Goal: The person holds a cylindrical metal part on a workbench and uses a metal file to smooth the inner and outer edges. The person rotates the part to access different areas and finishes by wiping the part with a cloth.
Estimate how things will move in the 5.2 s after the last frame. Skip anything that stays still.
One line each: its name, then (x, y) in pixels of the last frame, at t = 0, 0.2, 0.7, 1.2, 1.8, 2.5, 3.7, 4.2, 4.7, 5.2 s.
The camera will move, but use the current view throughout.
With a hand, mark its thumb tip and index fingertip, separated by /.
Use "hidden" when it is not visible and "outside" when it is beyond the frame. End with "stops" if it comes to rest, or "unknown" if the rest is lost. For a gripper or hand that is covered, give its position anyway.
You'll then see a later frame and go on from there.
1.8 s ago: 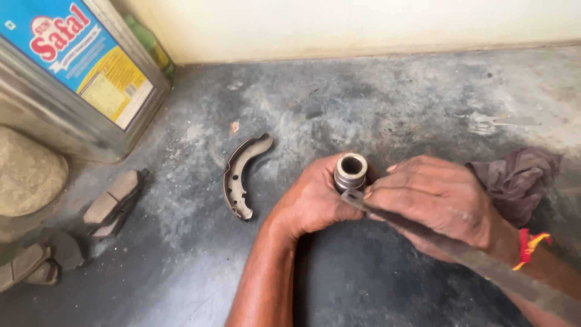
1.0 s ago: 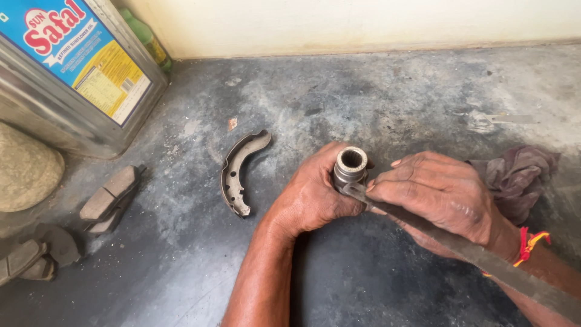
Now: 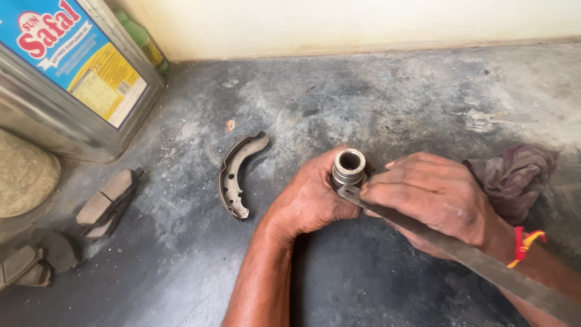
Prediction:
flat metal hacksaw blade: (465, 253) (470, 238) (462, 247) (485, 172) (471, 164) (488, 174) (498, 195) (525, 193) (520, 188) (523, 157)
left hand: (362, 217)/(371, 172) (359, 211)/(370, 175) (360, 216)/(368, 173) (362, 210)/(367, 175) (366, 211)/(367, 176) (371, 211)/(370, 177) (370, 208)/(373, 178) (382, 196)/(368, 161) (384, 208)/(379, 166) (385, 210)/(373, 163)
right hand: (374, 210)/(374, 196) (387, 204)/(389, 189) (372, 203)/(371, 196) (412, 145)/(415, 139) (413, 149)/(415, 140) (403, 162)/(390, 180) (404, 171)/(397, 195) (413, 161)/(402, 182) (413, 163)/(403, 186) (476, 131)/(466, 154)

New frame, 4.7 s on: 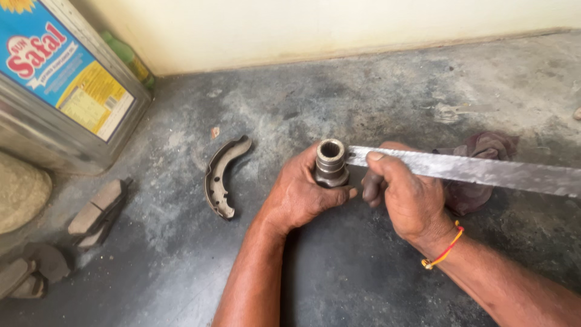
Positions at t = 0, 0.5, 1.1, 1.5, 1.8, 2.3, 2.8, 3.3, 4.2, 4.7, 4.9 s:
flat metal hacksaw blade: (468, 169) (472, 142) (439, 139) (440, 164) (442, 164) (449, 162) (449, 158) (444, 159) (454, 163) stops
left hand: (356, 198)/(350, 160) (357, 199)/(345, 158) (357, 199)/(343, 154) (357, 199)/(340, 146) (358, 191)/(343, 156) (347, 195)/(340, 155) (366, 202)/(346, 162) (369, 202)/(345, 161) (364, 192)/(343, 166) stops
right hand: (378, 154)/(371, 176) (431, 123)/(426, 144) (406, 135)/(401, 153) (389, 156)/(385, 178) (392, 156)/(387, 179) (389, 153)/(382, 170) (391, 150)/(381, 155) (391, 153)/(383, 153) (392, 157)/(383, 163) (388, 160)/(380, 170) (388, 158)/(379, 167)

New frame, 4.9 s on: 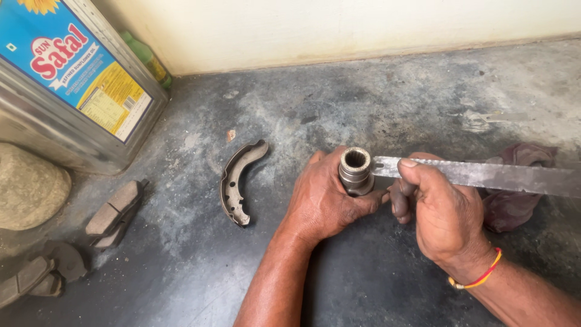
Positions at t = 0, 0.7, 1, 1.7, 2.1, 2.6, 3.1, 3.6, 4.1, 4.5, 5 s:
flat metal hacksaw blade: (488, 175) (482, 172) (481, 175) (464, 184) (469, 206) (459, 217) (454, 244) (459, 238) (452, 241) (452, 240) (458, 235)
left hand: (385, 201)/(365, 171) (383, 204)/(362, 171) (383, 206)/(363, 168) (370, 195)/(360, 170) (362, 204)/(353, 166) (359, 215)/(358, 184) (362, 216)/(362, 180) (361, 216)/(362, 185) (362, 214)/(362, 180) (362, 211)/(365, 176) (368, 211)/(361, 181)
right hand: (412, 166)/(402, 174) (409, 164)/(398, 180) (410, 163)/(400, 174) (389, 179)/(385, 208) (396, 182)/(390, 193) (371, 203)/(375, 190) (363, 202)/(368, 196) (370, 201)/(378, 197) (361, 202)/(370, 197) (361, 200)/(371, 197) (367, 200)/(378, 199)

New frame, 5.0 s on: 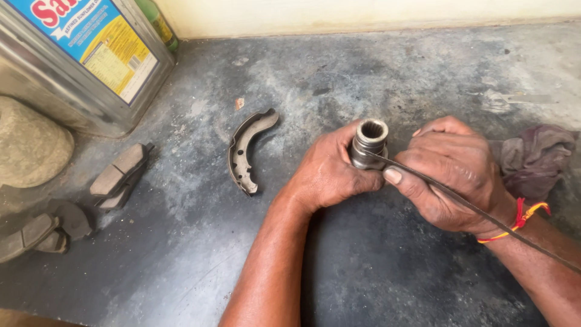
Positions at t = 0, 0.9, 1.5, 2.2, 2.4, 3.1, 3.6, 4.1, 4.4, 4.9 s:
flat metal hacksaw blade: (479, 212) (504, 196) (494, 192) (496, 172) (498, 174) (553, 138) (550, 141) (552, 140) (553, 150) (542, 164)
left hand: (384, 185)/(379, 154) (386, 180)/(377, 148) (389, 178)/(377, 146) (392, 177)/(389, 128) (392, 171)/(383, 143) (389, 165)/(384, 139) (393, 154)/(377, 130) (402, 182)/(386, 140) (414, 178)/(389, 140) (400, 174)/(371, 131)
right hand: (385, 172)/(397, 172) (401, 149)/(413, 159) (395, 153)/(404, 160) (393, 148)/(403, 155) (392, 150)/(401, 153) (430, 121)/(420, 108) (410, 129)/(406, 124) (418, 129)/(414, 123) (422, 135)/(419, 131) (416, 152)/(411, 148)

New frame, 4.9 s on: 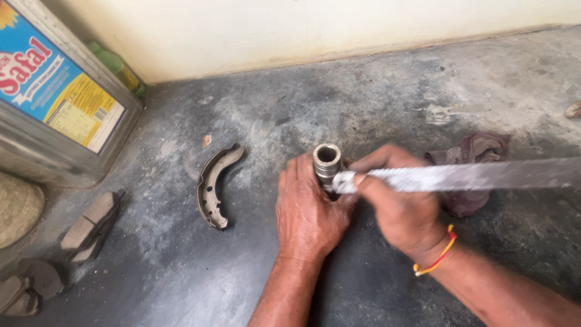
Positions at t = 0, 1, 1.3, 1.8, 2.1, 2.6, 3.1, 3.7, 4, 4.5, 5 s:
flat metal hacksaw blade: (461, 177) (472, 171) (469, 168) (467, 167) (456, 190) (472, 164) (461, 166) (459, 184) (461, 173) (439, 209) (430, 257)
left hand: (354, 195)/(322, 159) (367, 197)/(323, 176) (359, 202)/(334, 164) (358, 199)/(328, 176) (348, 196)/(317, 169) (353, 207)/(337, 164) (351, 204)/(327, 174) (345, 202)/(325, 175) (339, 211)/(322, 166) (348, 204)/(329, 175) (349, 203)/(328, 176)
right hand: (361, 176)/(356, 173) (379, 168)/(373, 162) (371, 162)/(367, 155) (369, 162)/(366, 157) (346, 188)/(342, 188) (371, 158)/(366, 153) (367, 161)/(365, 157) (358, 178)/(355, 170) (362, 180)/(368, 158) (346, 197)/(351, 187) (323, 203)/(333, 199)

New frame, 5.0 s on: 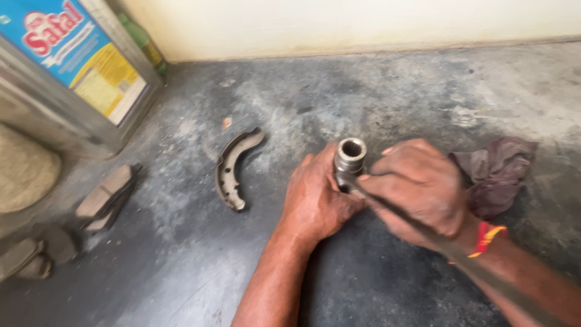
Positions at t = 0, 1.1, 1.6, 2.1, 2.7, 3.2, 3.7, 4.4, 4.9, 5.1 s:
cylindrical splined metal part: (350, 161) (340, 164) (341, 163) (339, 170) (343, 168) (344, 174) (353, 183) (344, 178) (351, 176) (351, 174)
flat metal hacksaw blade: (458, 254) (466, 245) (459, 253) (458, 195) (503, 160) (507, 134) (507, 135) (493, 158) (497, 156) (497, 151)
left hand: (372, 195)/(352, 166) (363, 201)/(355, 155) (367, 198)/(344, 155) (354, 205)/(350, 158) (367, 182)/(356, 147) (382, 169)/(363, 172) (368, 176)/(359, 173) (380, 170)/(352, 172) (376, 172)/(358, 167) (376, 173)/(358, 165)
right hand: (348, 192)/(359, 189) (358, 191)/(369, 189) (353, 194)/(361, 193) (381, 170)/(394, 167) (387, 158)/(388, 151) (408, 138)/(407, 138) (394, 157)/(389, 160) (379, 172)/(378, 173) (382, 167)/(380, 167) (384, 163)/(381, 165)

